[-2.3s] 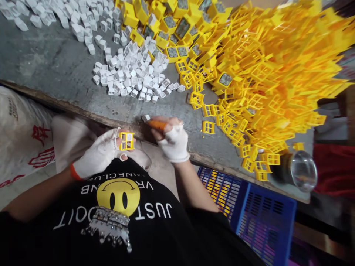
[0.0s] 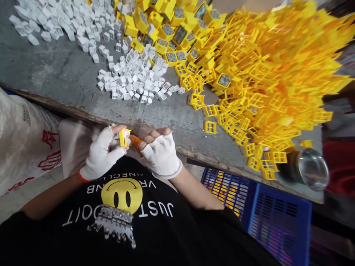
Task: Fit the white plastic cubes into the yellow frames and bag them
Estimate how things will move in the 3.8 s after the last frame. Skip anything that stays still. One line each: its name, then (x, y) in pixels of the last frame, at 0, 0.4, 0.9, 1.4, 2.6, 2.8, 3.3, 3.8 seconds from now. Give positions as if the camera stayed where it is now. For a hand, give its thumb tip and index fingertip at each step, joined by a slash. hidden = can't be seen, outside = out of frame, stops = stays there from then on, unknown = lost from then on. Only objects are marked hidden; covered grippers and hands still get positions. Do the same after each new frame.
yellow four-slot plastic frame: (124, 137) (125, 131) (126, 133) (123, 133) (121, 128) (118, 131) (119, 136) (121, 138)
yellow plastic box housing: hidden hidden hidden hidden (151, 117) (153, 115) (153, 114) (133, 134)
white plastic cube: (126, 134) (122, 126) hidden hidden (123, 127) (121, 128) (123, 130) hidden
white plastic cube: (128, 141) (128, 131) hidden hidden (124, 131) (121, 135) (123, 139) hidden
left hand: (128, 147)/(123, 127) (122, 130)/(121, 120) (127, 136)/(124, 122) (123, 134)/(123, 122) (118, 122)/(121, 120) (116, 125)/(121, 125) (116, 131)/(121, 128) (119, 133)/(124, 128)
right hand: (131, 146)/(126, 142) (151, 104)/(147, 99) (130, 134)/(129, 131) (125, 134)/(123, 135) (152, 122)/(144, 104) (156, 122)/(158, 103) (156, 117)/(152, 97) (129, 150)/(129, 124)

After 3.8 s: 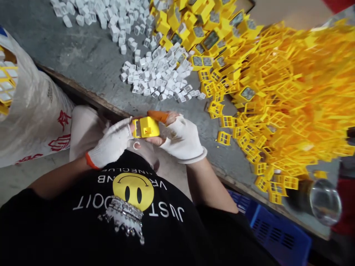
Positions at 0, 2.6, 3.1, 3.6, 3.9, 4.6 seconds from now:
yellow four-slot plastic frame: hidden (217, 98) (149, 117) (162, 122) (159, 125) (162, 118)
white plastic cube: hidden hidden hidden (171, 118) (162, 122) (165, 115)
left hand: (137, 122)/(140, 120) (125, 117)/(130, 109) (153, 111)/(152, 111) (162, 118)/(162, 115) (161, 119)/(159, 118) (161, 110)/(163, 114)
right hand: (143, 141)/(146, 117) (212, 106)/(208, 105) (200, 99)/(199, 96) (175, 116)/(174, 111) (176, 115)/(168, 112) (181, 116)/(180, 112)

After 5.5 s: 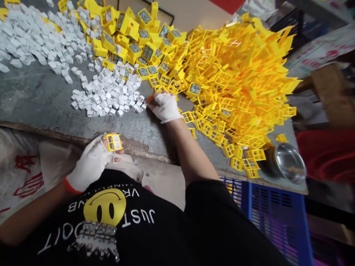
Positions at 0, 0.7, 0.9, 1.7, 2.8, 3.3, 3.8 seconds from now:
yellow four-slot plastic frame: (114, 142) (110, 147) (113, 146) (118, 161) hidden (105, 155) (107, 159)
yellow plastic box housing: hidden hidden hidden hidden (140, 71) (150, 127) (146, 129)
white plastic cube: (116, 138) (112, 144) (113, 141) (119, 156) hidden hidden hidden
white plastic cube: (117, 145) (110, 150) (117, 147) (123, 161) hidden hidden hidden
left hand: (111, 137)/(113, 136) (110, 152)/(109, 137) (110, 145)/(112, 136) (115, 150)/(123, 162) unknown
right hand: (149, 106)/(148, 103) (118, 164)/(115, 160) (145, 117)/(141, 112) (124, 159)/(123, 157) (139, 79)/(137, 67) (151, 130)/(148, 120) (143, 140)/(143, 123)

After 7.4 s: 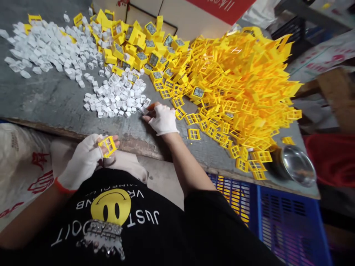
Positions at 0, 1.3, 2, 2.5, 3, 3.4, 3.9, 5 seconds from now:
yellow four-slot plastic frame: (107, 146) (107, 145) (109, 154) (105, 144) (100, 149) (99, 147) (103, 144) hidden
white plastic cube: (145, 112) (105, 148) (107, 157) (103, 148) (98, 152) (96, 149) (100, 146) hidden
white plastic cube: hidden hidden hidden (124, 121) (104, 152) (101, 151) (105, 148) hidden
white plastic cube: hidden hidden hidden hidden hidden (113, 127) (101, 140) hidden
left hand: (111, 147)/(104, 148) (99, 139)/(106, 141) (105, 144)/(110, 146) (98, 138)/(104, 138) (94, 143)/(99, 144) (90, 139)/(99, 145) (99, 138)/(104, 140) unknown
right hand: (146, 117)/(149, 111) (130, 118)/(130, 120) (120, 148)/(116, 142) (123, 125)/(125, 123) (116, 141)/(112, 136) (115, 127)/(113, 127) (124, 105)/(117, 104) (143, 122)/(138, 115)

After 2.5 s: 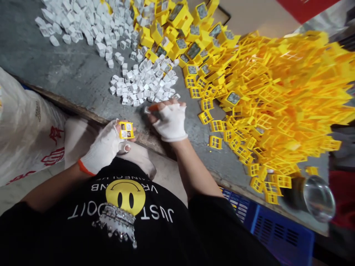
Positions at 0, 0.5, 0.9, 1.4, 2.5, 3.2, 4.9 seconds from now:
yellow four-slot plastic frame: (126, 130) (120, 134) (118, 132) (123, 130) hidden (127, 138) hidden
yellow plastic box housing: hidden hidden hidden hidden (162, 115) (141, 137) hidden
white plastic cube: (124, 134) (118, 137) (114, 134) (119, 131) hidden hidden hidden
white plastic cube: (146, 110) (124, 138) (120, 136) (125, 134) hidden hidden hidden
white plastic cube: hidden hidden (134, 114) (122, 125) hidden hidden hidden
left hand: (122, 122)/(125, 124) (117, 127)/(119, 129) (110, 122)/(118, 130) (121, 122)/(125, 126) unknown
right hand: (145, 114)/(146, 113) (136, 130)/(132, 124) (137, 114)/(133, 115) (152, 93)/(143, 90) (166, 115)/(161, 107) (142, 150)/(141, 127) unknown

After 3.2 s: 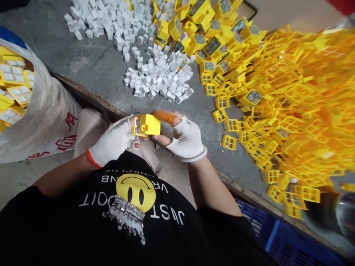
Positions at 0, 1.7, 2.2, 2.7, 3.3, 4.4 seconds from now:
yellow four-slot plastic frame: (220, 115) (220, 115) (224, 107) (152, 128) (158, 120) (151, 130)
white plastic cube: hidden hidden hidden hidden (171, 109) (149, 126)

